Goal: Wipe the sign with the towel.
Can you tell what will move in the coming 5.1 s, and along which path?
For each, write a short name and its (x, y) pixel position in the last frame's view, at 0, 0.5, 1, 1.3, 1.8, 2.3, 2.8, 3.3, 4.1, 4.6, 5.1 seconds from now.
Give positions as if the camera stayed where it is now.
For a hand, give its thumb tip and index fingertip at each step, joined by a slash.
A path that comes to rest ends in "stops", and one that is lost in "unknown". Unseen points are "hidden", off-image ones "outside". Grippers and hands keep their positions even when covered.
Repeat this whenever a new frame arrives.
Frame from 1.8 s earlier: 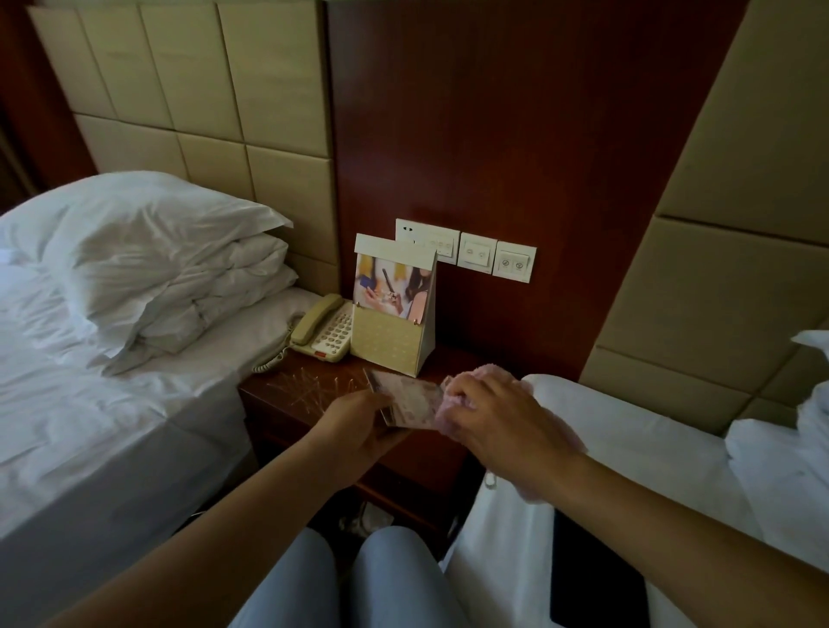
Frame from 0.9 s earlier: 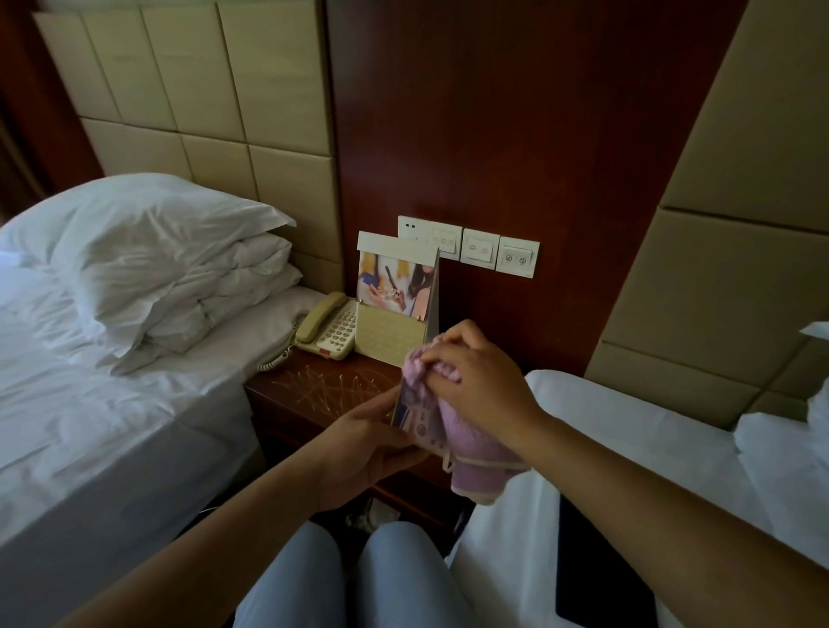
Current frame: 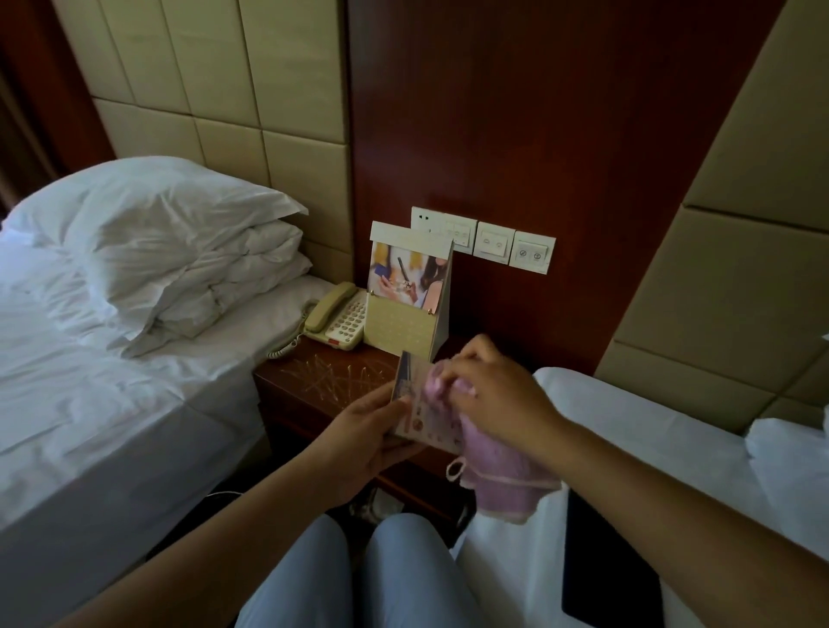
clear acrylic sign with printed card: (425, 405) (428, 408) (410, 391) (425, 399) (447, 394) (422, 390) (427, 389) (430, 395) (428, 393) (415, 391) (439, 409)
pink-purple towel: (495, 460) (498, 467) (468, 502) (480, 486) (526, 466) (521, 515) (487, 440) (515, 490) (519, 494) (549, 502) (537, 489)
left hand: (404, 402)/(424, 386) (406, 408)/(426, 392) (384, 392)/(400, 374) (412, 400)/(429, 383) (427, 395)/(438, 370) (394, 388)/(408, 371) (398, 395)/(410, 375) (388, 393)/(397, 373) (388, 388)/(397, 370) (397, 395)/(388, 358) (439, 390)/(410, 375)
right hand: (442, 386)/(438, 390) (448, 388)/(442, 378) (439, 441)/(423, 430) (448, 415)/(443, 382) (483, 401)/(478, 370) (480, 456)/(457, 426) (494, 391)/(480, 397) (502, 432)/(484, 444) (504, 432)/(473, 422) (482, 427)/(497, 435) (469, 440)/(467, 404)

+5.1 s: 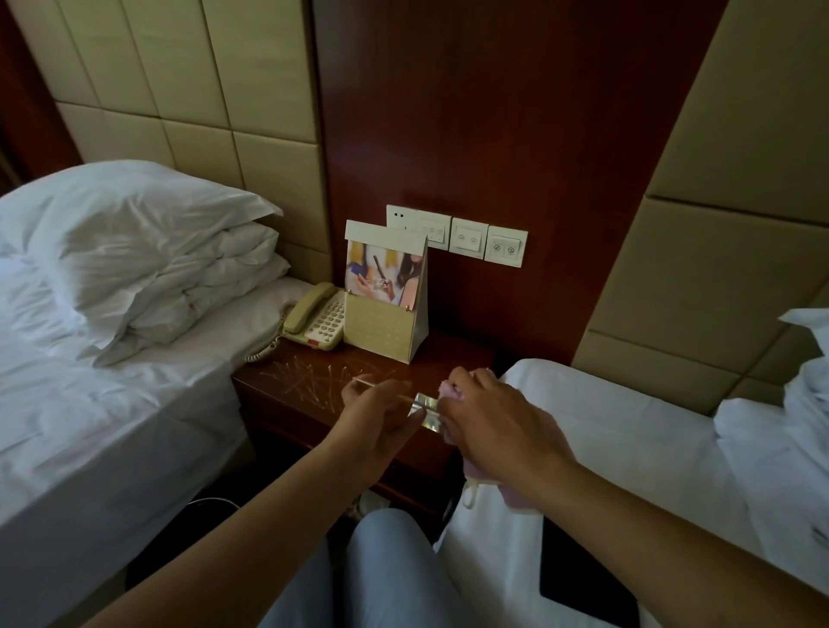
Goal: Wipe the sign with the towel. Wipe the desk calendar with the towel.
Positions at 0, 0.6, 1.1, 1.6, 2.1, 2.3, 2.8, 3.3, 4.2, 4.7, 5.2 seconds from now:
clear acrylic sign with printed card: (414, 404) (488, 439) (573, 520) (582, 524) stops
pink-purple towel: (509, 477) (586, 495) (653, 447) (634, 440) (515, 375) (473, 345) (425, 315) (499, 333) (473, 371) (437, 381) (435, 397)
desk calendar with photo: (385, 293) (385, 293) (385, 293) (385, 293) (385, 293) (385, 293) (388, 285) (423, 341) (423, 451) (410, 456) (402, 451)
left hand: (411, 385)/(383, 371) (463, 432)/(469, 429) (554, 504)/(546, 496) (539, 474)/(545, 480) (425, 349)/(420, 348) (396, 310)/(382, 301) (360, 267)/(362, 250) (368, 282)/(371, 272) (364, 384)/(356, 375) (351, 395)/(347, 388) (342, 399)/(339, 391)
right hand: (443, 432)/(440, 397) (543, 427)/(539, 435) (658, 410)/(656, 387) (629, 403)/(625, 382) (502, 329)/(500, 330) (446, 303)/(456, 306) (417, 264)/(418, 269) (468, 281)/(468, 290) (458, 281)/(478, 288) (419, 318)/(420, 312) (416, 328)/(426, 324)

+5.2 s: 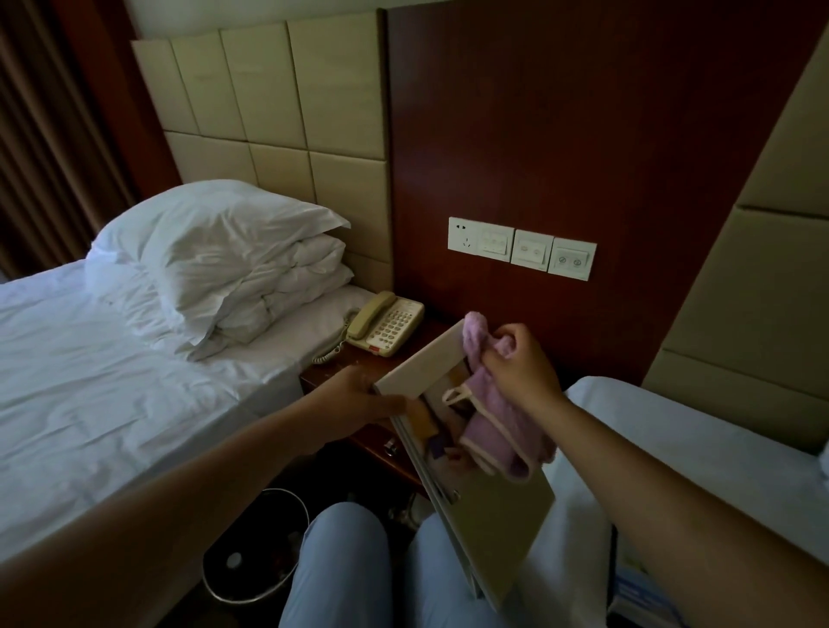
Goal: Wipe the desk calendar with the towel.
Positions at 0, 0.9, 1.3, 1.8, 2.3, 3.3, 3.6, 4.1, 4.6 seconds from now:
pink-purple towel: (499, 409) (502, 486) (520, 524) (526, 500) (557, 573) (505, 387) (540, 446) (576, 414) (539, 421)
desk calendar with photo: (466, 460) (437, 459) (434, 461) (423, 462) (413, 470) (443, 460) (434, 464) (467, 462) (458, 456)
left hand: (413, 404)/(408, 396) (382, 411)/(377, 401) (371, 411)/(372, 406) (364, 427)/(357, 420) (335, 435)/(340, 433) (360, 432)/(360, 418) (347, 441)/(350, 427) (380, 423)/(383, 408) (360, 415)/(360, 399)
right hand: (481, 339)/(492, 336) (466, 422)/(473, 425) (485, 455)/(489, 457) (497, 438)/(499, 441) (511, 520)/(505, 509) (480, 328)/(481, 329) (487, 396)/(487, 401) (539, 347)/(538, 367) (456, 365)/(462, 357)

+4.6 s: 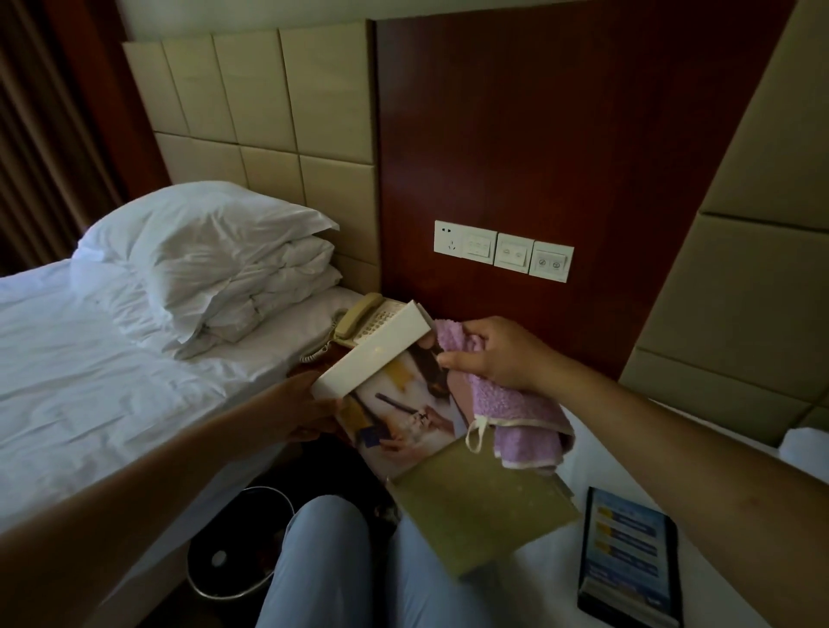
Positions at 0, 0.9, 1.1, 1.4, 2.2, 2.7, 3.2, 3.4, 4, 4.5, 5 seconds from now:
pink-purple towel: (512, 408) (462, 464) (421, 503) (438, 480) (404, 473) (388, 579) (465, 545) (403, 520) (433, 599) (491, 601) (486, 517)
desk calendar with photo: (438, 444) (465, 539) (459, 554) (430, 527) (446, 543) (418, 496) (405, 503) (410, 505) (412, 502) (404, 512) (411, 516)
left hand: (344, 405)/(345, 390) (383, 459)/(399, 442) (368, 451)/(379, 453) (353, 474)/(379, 437) (354, 485)/(375, 443) (336, 441)/(358, 466) (350, 498)/(365, 459) (344, 497)/(359, 458) (337, 514)/(353, 472) (333, 517)/(347, 480) (332, 522)/(342, 486)
right hand: (435, 356)/(441, 350) (409, 407)/(419, 390) (370, 449)/(367, 427) (394, 418)/(393, 403) (359, 408)/(361, 397) (319, 535)/(321, 514) (418, 461)/(425, 460) (360, 445)/(365, 435) (374, 548)/(368, 525) (431, 567)/(425, 544) (435, 456)/(443, 457)

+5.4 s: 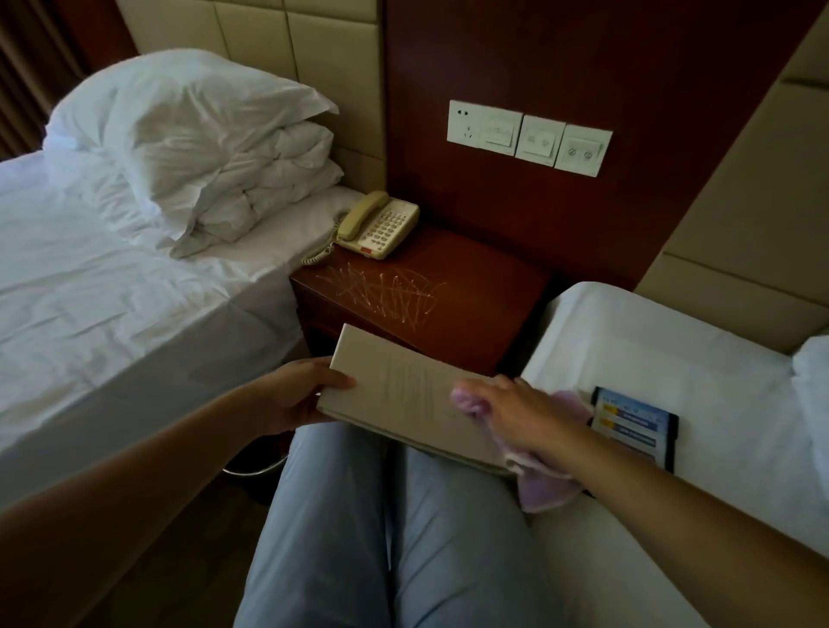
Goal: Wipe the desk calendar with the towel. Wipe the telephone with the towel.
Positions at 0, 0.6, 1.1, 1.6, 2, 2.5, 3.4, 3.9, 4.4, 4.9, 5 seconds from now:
pink-purple towel: (538, 460) (540, 495) (649, 470) (764, 491) (812, 483) (736, 418) (415, 232) (398, 194) (387, 221) stops
desk calendar with photo: (417, 399) (437, 376) (562, 346) (656, 382) (651, 407) (635, 411) hidden hidden hidden hidden hidden
left hand: (353, 384)/(361, 366) (396, 312)/(394, 327) (494, 375)/(478, 371) (600, 388)/(587, 388) (595, 416)/(583, 409) (575, 422)/(551, 400) (405, 230)/(417, 220) (366, 218)/(360, 206) (357, 229)/(359, 209) stops
right hand: (484, 405)/(458, 387) (482, 420)/(490, 409) (600, 375)/(590, 374) (723, 397)/(728, 418) (768, 393)/(784, 412) (699, 345)/(702, 345) (388, 193)/(401, 182) (371, 184)/(366, 159) (356, 196)/(358, 196) stops

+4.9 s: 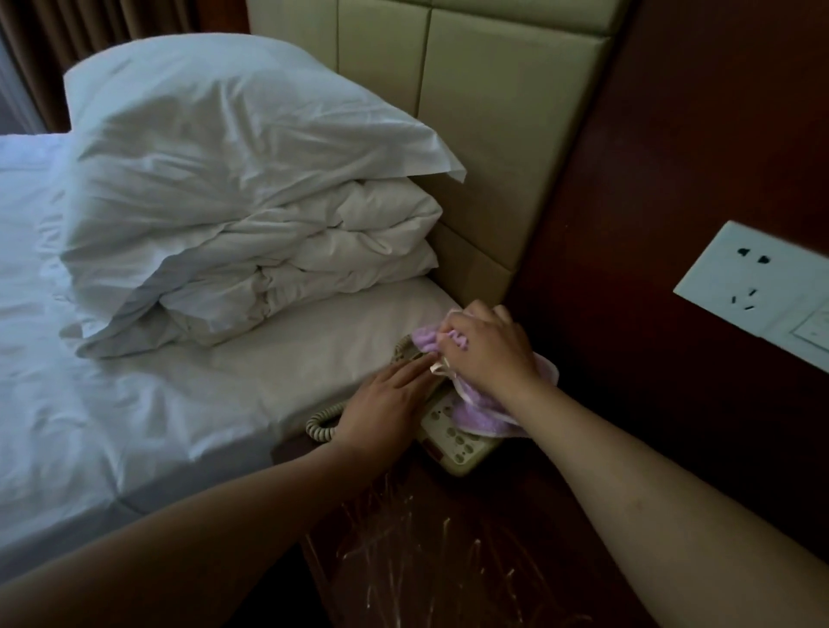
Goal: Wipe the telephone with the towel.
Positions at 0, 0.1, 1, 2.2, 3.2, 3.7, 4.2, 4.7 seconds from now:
pink-purple towel: (483, 399) (490, 391) (473, 373) (509, 469) (604, 463) (567, 392) (554, 395) (636, 546)
left hand: (428, 403)/(442, 370) (428, 400)/(443, 365) (365, 451)/(370, 424) (407, 409)/(440, 364) (417, 400)/(450, 353) (424, 396)/(452, 349) (416, 408)/(450, 355) (437, 401)/(439, 358)
right hand: (444, 336)/(446, 330) (452, 325)/(456, 321) (370, 393)/(375, 384) (436, 458)/(407, 435) (533, 455)/(512, 440) (553, 326)/(538, 307) (501, 329)/(530, 345) (577, 472)/(552, 444)

